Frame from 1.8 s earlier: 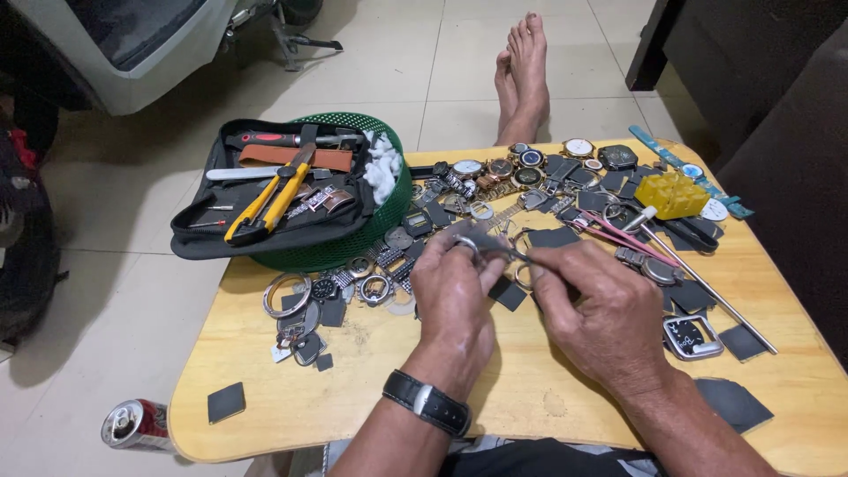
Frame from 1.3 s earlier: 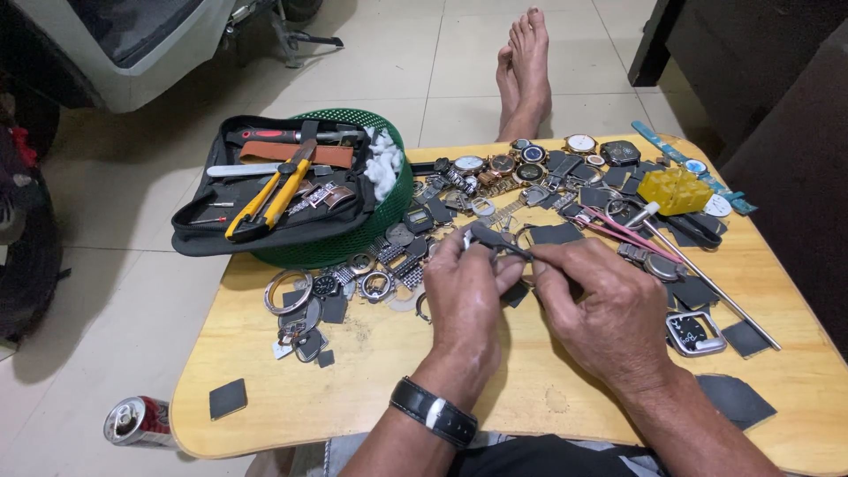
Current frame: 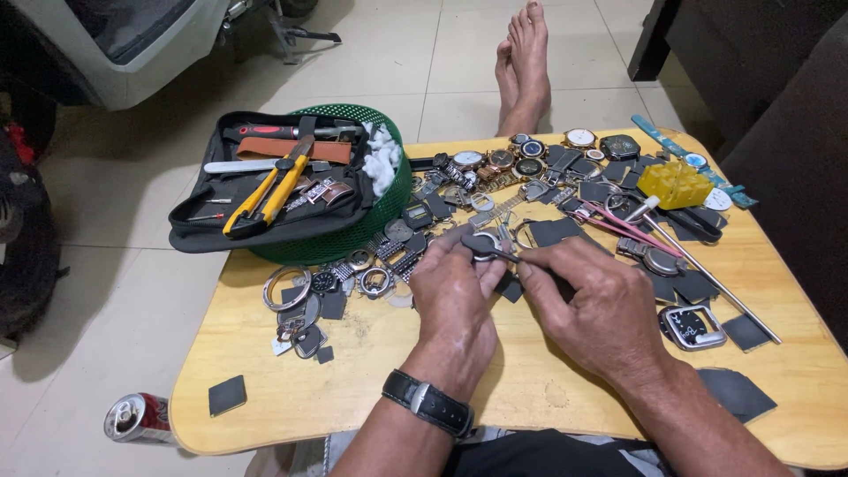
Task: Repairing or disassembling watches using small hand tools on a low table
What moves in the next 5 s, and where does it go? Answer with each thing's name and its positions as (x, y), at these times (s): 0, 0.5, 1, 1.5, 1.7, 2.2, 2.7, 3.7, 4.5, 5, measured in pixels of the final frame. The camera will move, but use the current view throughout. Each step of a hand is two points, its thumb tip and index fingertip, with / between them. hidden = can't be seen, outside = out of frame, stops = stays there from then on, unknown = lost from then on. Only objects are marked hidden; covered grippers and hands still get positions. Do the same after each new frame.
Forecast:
silver ring-shaped watch case: (484, 245) (475, 241) (475, 245) (491, 240) (486, 247) (495, 238) (484, 239) (484, 247) (499, 243) (517, 257)
blue-handled file tool: (518, 261) (529, 245) (529, 246) (556, 226) (530, 247) (528, 250) (529, 254) (537, 255) (660, 291) (660, 291)
dark gray sandpaper piece: hidden hidden hidden (548, 295) (548, 295) (548, 295) (548, 295) (548, 295) (550, 304) (533, 262)
left hand: (470, 247)/(470, 225) (462, 250)/(464, 227) (449, 230)/(486, 224) (463, 223)/(497, 229) (482, 245)/(483, 226) (480, 242)/(488, 220) (469, 247)/(472, 220) (475, 245)/(476, 227) (487, 232)/(492, 230) (511, 237)/(520, 240)
right hand: (523, 267)/(518, 260) (545, 252)/(537, 247) (541, 252)/(538, 249) (569, 229)/(566, 227) (542, 250)/(538, 249) (539, 254)/(538, 254) (542, 262)/(541, 259) (552, 252)/(548, 260) (546, 282)/(565, 283) (531, 239)/(542, 240)

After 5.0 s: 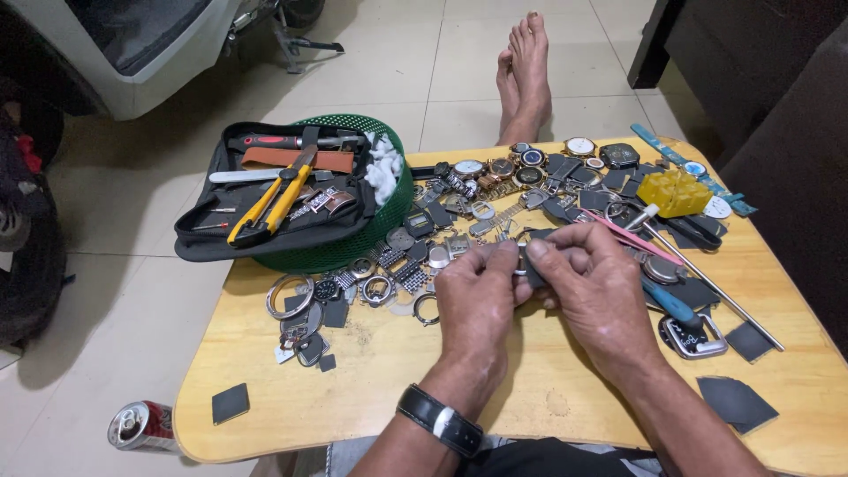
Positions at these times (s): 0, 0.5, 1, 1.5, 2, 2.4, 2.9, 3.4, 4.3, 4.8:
silver ring-shaped watch case: (519, 264) (543, 273) (531, 272) (542, 275) (531, 273) (546, 278) (527, 265) (536, 274) (523, 270) (521, 277)
dark gray sandpaper piece: (535, 269) (555, 262) (550, 274) (554, 262) (544, 279) (552, 262) (542, 275) (542, 265) (534, 276) (531, 283)
left hand: (514, 243)/(523, 247) (521, 261)/(531, 265) (517, 257)/(522, 267) (527, 263)/(535, 266) (517, 260)/(522, 267) (531, 270)/(533, 270) (517, 260)/(521, 257) (519, 258)/(531, 260) (507, 253)/(515, 266) (502, 252)/(512, 261)
right hand: (533, 246)/(544, 246) (557, 237)/(567, 229) (546, 250)/(558, 232) (551, 236)/(568, 234) (540, 256)/(552, 234) (548, 238)/(562, 235) (539, 250)/(549, 233) (544, 241)/(557, 237) (535, 251)/(546, 239) (528, 257)/(544, 236)

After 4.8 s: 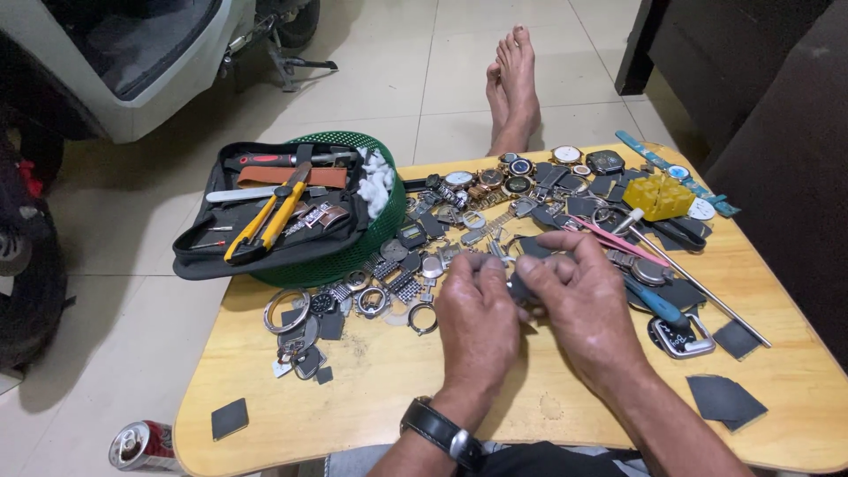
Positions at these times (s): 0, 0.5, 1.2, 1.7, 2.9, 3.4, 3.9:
silver ring-shaped watch case: (514, 284) (525, 282) (533, 291) (517, 286) (510, 270) (509, 272) (499, 266)
dark gray sandpaper piece: (523, 289) (529, 274) (531, 272) (516, 272) (508, 258) (504, 249) (506, 268)
left hand: (494, 260)/(505, 268) (507, 265)/(518, 272) (510, 257)/(508, 256) (494, 255)/(494, 255) (493, 243)/(495, 243) (489, 248)/(500, 261) (482, 245)/(492, 254)
right hand: (520, 264)/(535, 243) (527, 252)/(538, 244) (525, 252)/(538, 249) (514, 254)/(521, 248) (511, 240)/(513, 228) (506, 237)/(507, 235) (505, 254)/(508, 242)

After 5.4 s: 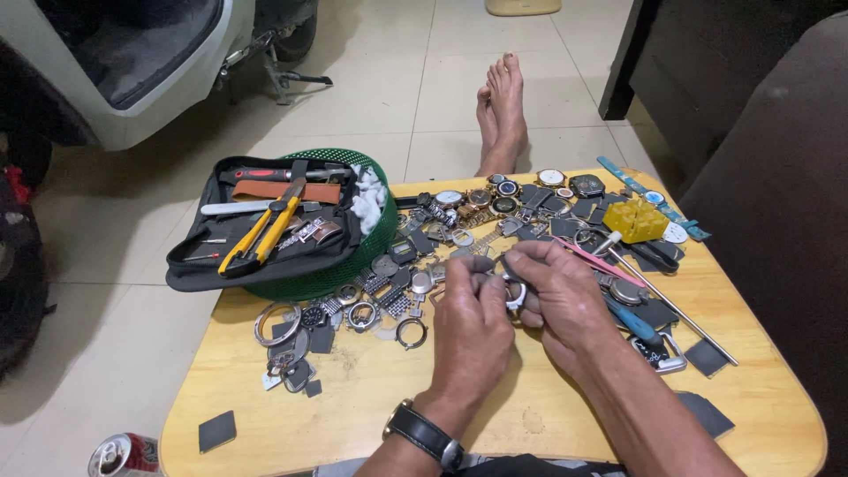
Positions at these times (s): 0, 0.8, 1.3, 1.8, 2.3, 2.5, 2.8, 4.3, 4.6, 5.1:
silver ring-shaped watch case: (513, 293) (500, 283) (505, 285) (488, 279) (515, 295) (505, 291) (506, 294) (507, 304) (505, 305) (489, 296)
dark gray sandpaper piece: (510, 269) (506, 275) (506, 272) (500, 294) (509, 275) (513, 281) (513, 282) (504, 280) (502, 282) (495, 304)
left hand: (497, 276)/(494, 266) (487, 276)/(494, 268) (488, 275)/(497, 274) (474, 266)/(479, 270) (497, 277)/(494, 271) (487, 271)/(484, 269) (490, 269)/(486, 265) (483, 270)/(485, 258) (477, 272)/(479, 257) (454, 268)/(453, 257)
right hand: (508, 255)/(511, 252) (505, 266)/(505, 251) (503, 256)/(514, 250) (497, 273)/(506, 254) (504, 259)/(516, 255) (508, 268)/(514, 263) (508, 273)/(513, 263) (500, 268)/(505, 257) (499, 270)/(504, 255) (487, 289)/(499, 263)

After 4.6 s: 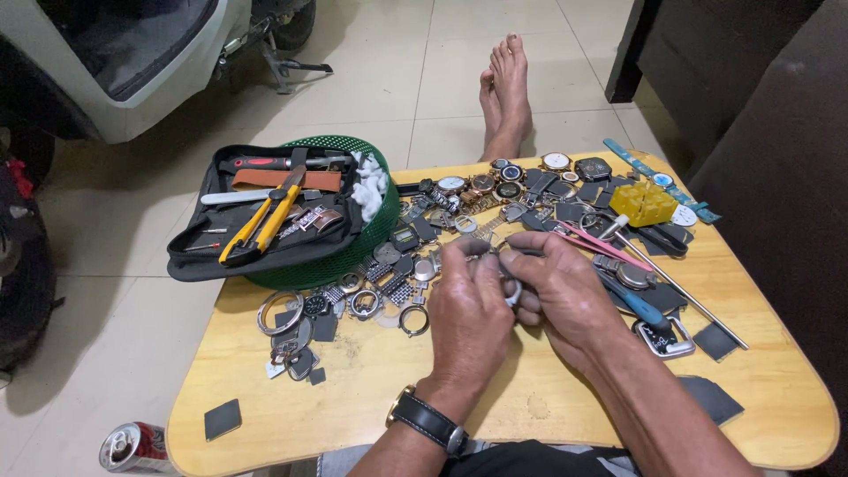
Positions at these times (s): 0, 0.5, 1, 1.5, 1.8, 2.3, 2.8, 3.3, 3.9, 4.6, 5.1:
silver ring-shaped watch case: (509, 290) (492, 282) (502, 278) (510, 276) (511, 274) (503, 273) (513, 279) (510, 275) (510, 280) (509, 275) (502, 273)
dark gray sandpaper piece: (506, 268) (499, 290) (513, 270) (519, 268) (519, 261) (510, 281) (514, 257) (517, 271) (516, 268) (518, 265) (514, 279)
left hand: (480, 257)/(482, 243) (457, 253)/(455, 243) (485, 257)/(489, 263) (495, 263)/(502, 268) (493, 263)/(501, 264) (488, 263)/(493, 268) (497, 265)/(502, 264) (501, 265)/(502, 247) (488, 267)/(494, 264) stops
right hand: (502, 255)/(508, 240) (491, 274)/(503, 248) (507, 256)/(518, 246) (516, 255)/(528, 234) (523, 249)/(535, 233) (510, 265)/(520, 238) (513, 243)/(526, 230) (516, 255)/(530, 236) (516, 260)/(525, 239) (518, 253)/(531, 236) (509, 264)/(521, 247)

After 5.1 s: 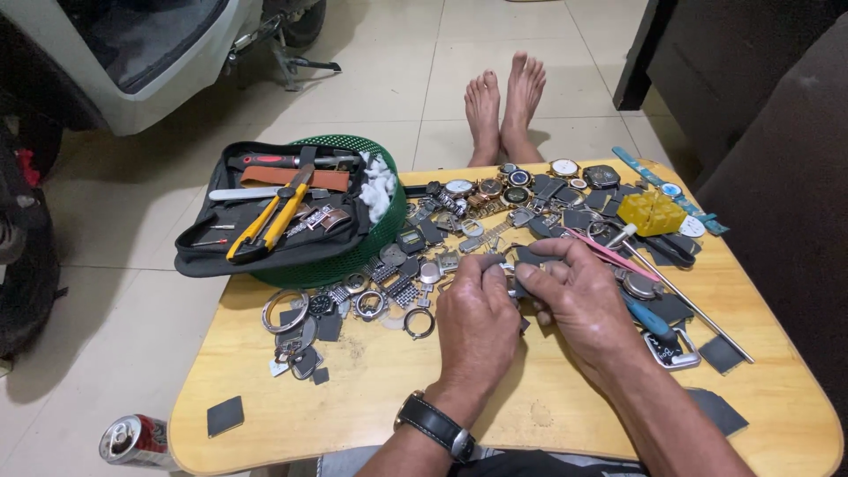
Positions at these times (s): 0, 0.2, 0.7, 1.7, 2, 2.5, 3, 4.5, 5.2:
silver ring-shaped watch case: (510, 278) (500, 271) (515, 286) (513, 281) (511, 280) (510, 279) (510, 279) (524, 292) (520, 287)
dark gray sandpaper piece: (522, 285) (516, 290) (523, 269) (535, 259) (534, 262) (531, 266) (520, 298) (531, 297) (531, 302)
right hand: (517, 270)/(530, 253) (512, 279)/(519, 248) (514, 268)/(525, 254) (531, 261)/(540, 240) (544, 260)/(550, 251) (533, 265)/(537, 257) (516, 280)/(513, 261) (524, 275)/(532, 255) (524, 275)/(533, 259)

